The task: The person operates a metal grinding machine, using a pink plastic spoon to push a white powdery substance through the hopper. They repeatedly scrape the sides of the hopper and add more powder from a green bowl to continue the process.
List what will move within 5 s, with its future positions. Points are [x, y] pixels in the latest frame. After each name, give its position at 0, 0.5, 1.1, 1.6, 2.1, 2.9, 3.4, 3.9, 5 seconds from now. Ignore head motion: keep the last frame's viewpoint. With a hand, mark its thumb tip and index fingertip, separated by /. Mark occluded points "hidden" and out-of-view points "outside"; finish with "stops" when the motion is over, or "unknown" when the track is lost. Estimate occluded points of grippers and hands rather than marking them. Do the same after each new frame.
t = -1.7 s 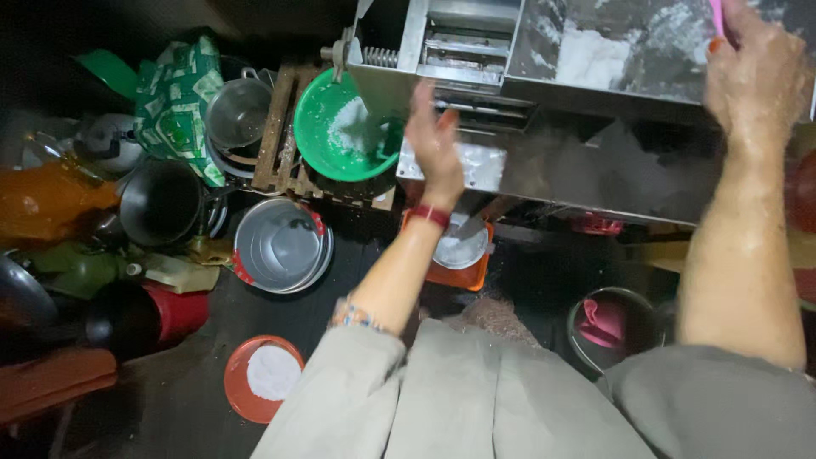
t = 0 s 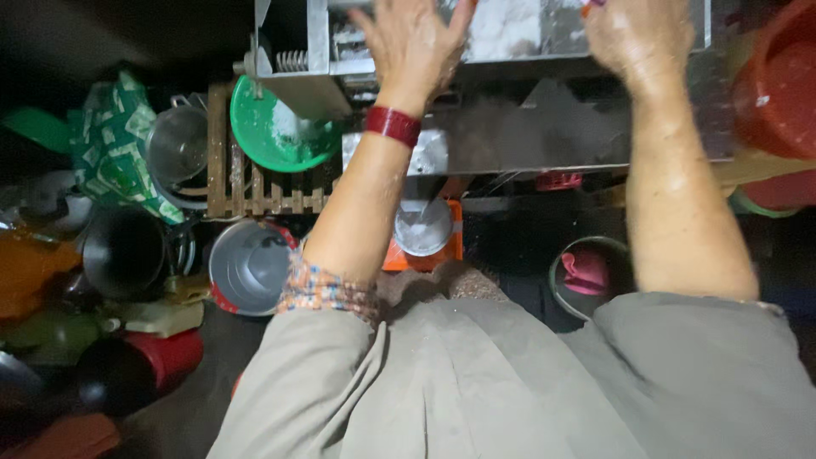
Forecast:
pink plastic spoon: [597, 3] outside outside outside outside outside outside [565, 1] outside
right hand: [605, 8]/outside [582, 16]/outside [584, 12]/outside [577, 21]/outside [571, 21]/outside [575, 15]/outside [574, 20]/outside [587, 15]/outside [580, 16]/outside

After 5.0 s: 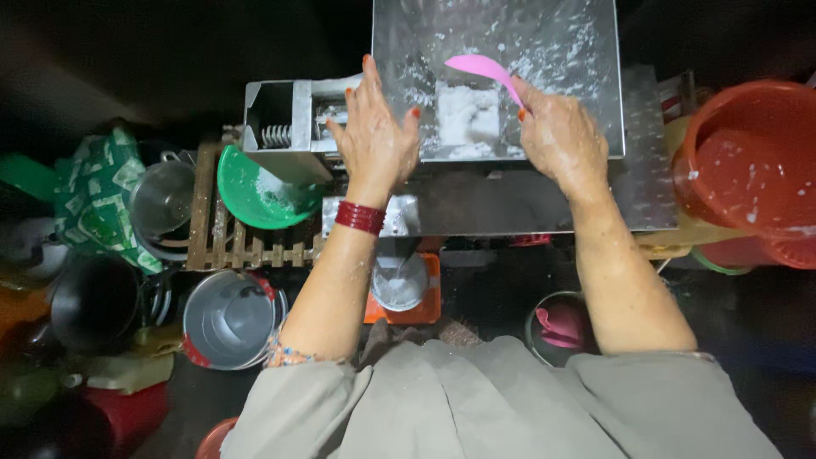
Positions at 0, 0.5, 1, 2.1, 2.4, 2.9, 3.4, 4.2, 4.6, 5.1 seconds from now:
pink plastic spoon: [486, 68] [481, 80] [464, 86] [431, 114] [441, 61] [484, 136] [459, 137] [459, 108] [480, 106] [484, 91]
right hand: [528, 117]/[515, 82] [531, 68]/[521, 69] [490, 77]/[497, 71] [488, 104]/[482, 103] [482, 76]/[488, 80] [513, 126]/[517, 130] [495, 132]/[499, 135] [497, 107]/[485, 105] [510, 103]/[509, 101] [539, 108]/[507, 89]

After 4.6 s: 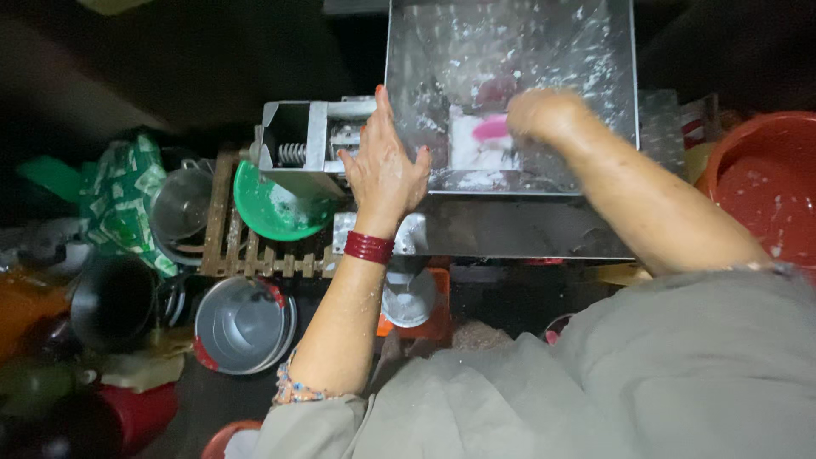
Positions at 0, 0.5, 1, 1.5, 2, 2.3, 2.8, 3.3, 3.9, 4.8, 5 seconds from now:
pink plastic spoon: [493, 129] [498, 117] [519, 70] [524, 57] [517, 67] [517, 65] [518, 64] [521, 62] [507, 84] [497, 104] [572, 125]
right hand: [524, 127]/[523, 125] [553, 136]/[521, 116] [557, 123]/[549, 85] [563, 128]/[559, 78] [560, 133]/[555, 84] [561, 133]/[556, 82] [560, 130]/[556, 81] [564, 133]/[557, 81] [556, 138]/[542, 97] [536, 110]/[538, 118] [609, 121]/[623, 124]

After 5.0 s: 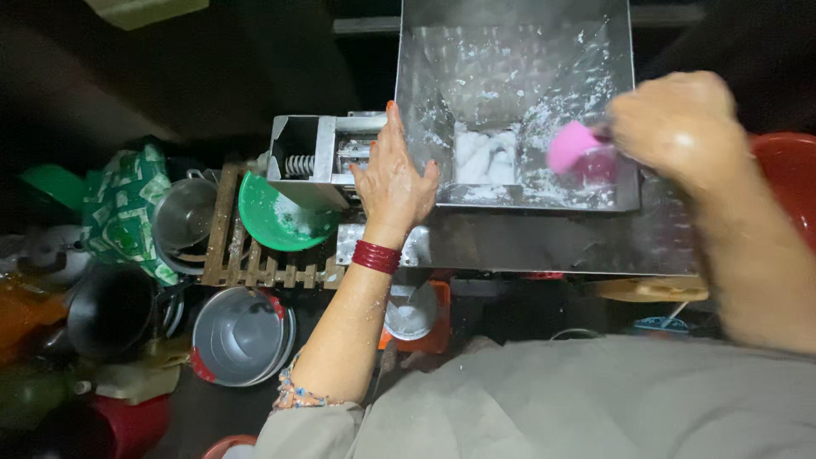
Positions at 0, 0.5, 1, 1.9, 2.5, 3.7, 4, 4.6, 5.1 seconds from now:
pink plastic spoon: [574, 143] [502, 129] [496, 132] [498, 118] [496, 124] [488, 148] [582, 118] [469, 170] [483, 150]
right hand: [609, 140]/[623, 143] [546, 150]/[535, 143] [539, 164]/[532, 143] [537, 154]/[532, 134] [539, 164]/[527, 141] [507, 134]/[513, 139] [604, 121]/[624, 117] [512, 169]/[520, 175] [512, 135]/[516, 140]

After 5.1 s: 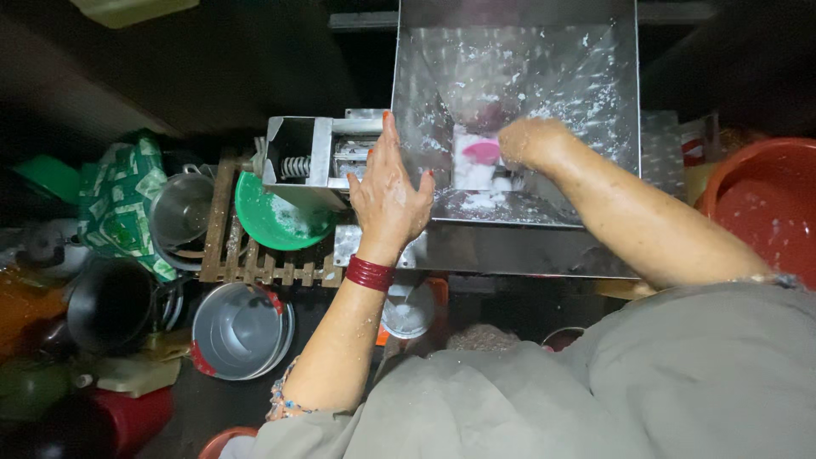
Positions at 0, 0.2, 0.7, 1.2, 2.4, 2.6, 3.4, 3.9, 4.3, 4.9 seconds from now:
pink plastic spoon: [483, 152] [497, 127] [497, 112] [509, 120] [500, 123] [499, 124] [496, 123] [496, 121] [492, 122] [488, 131]
left hand: [429, 178]/[382, 111] [428, 178]/[382, 111] [428, 176]/[382, 110] [431, 175]/[383, 109] [428, 161]/[383, 100] [429, 158]/[386, 103] [429, 158]/[385, 101] [428, 163]/[383, 100] [432, 171]/[382, 105] [431, 177]/[383, 110]
right hand: [513, 138]/[517, 142] [527, 136]/[537, 140] [552, 131]/[538, 126] [545, 158]/[535, 134] [538, 151]/[528, 133] [535, 149]/[527, 132] [531, 147]/[523, 132] [533, 149]/[525, 131] [533, 154]/[522, 134] [527, 164]/[519, 142]

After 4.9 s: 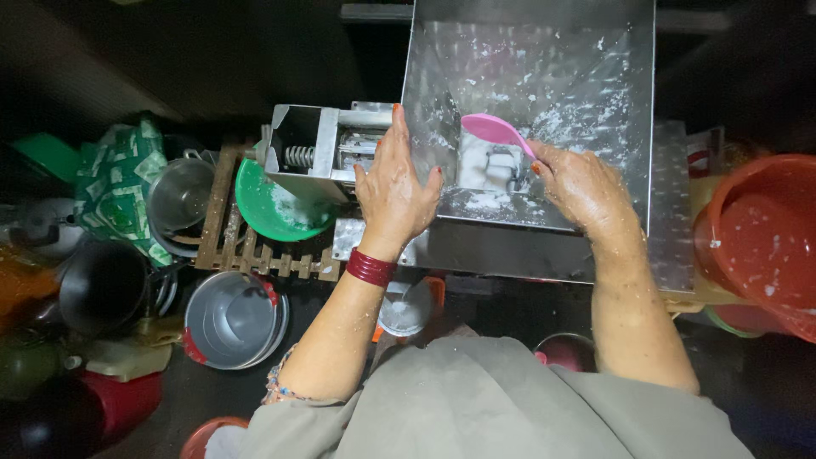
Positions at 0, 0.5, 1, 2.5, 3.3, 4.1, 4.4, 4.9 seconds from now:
pink plastic spoon: [497, 130] [497, 131] [504, 123] [485, 164] [503, 136] [502, 146] [498, 138] [491, 175]
right hand: [535, 165]/[528, 143] [533, 165]/[528, 144] [540, 162]/[534, 140] [524, 154]/[528, 156] [527, 152]/[532, 154] [523, 151]/[524, 156] [519, 151]/[532, 151] [531, 150]/[532, 152]

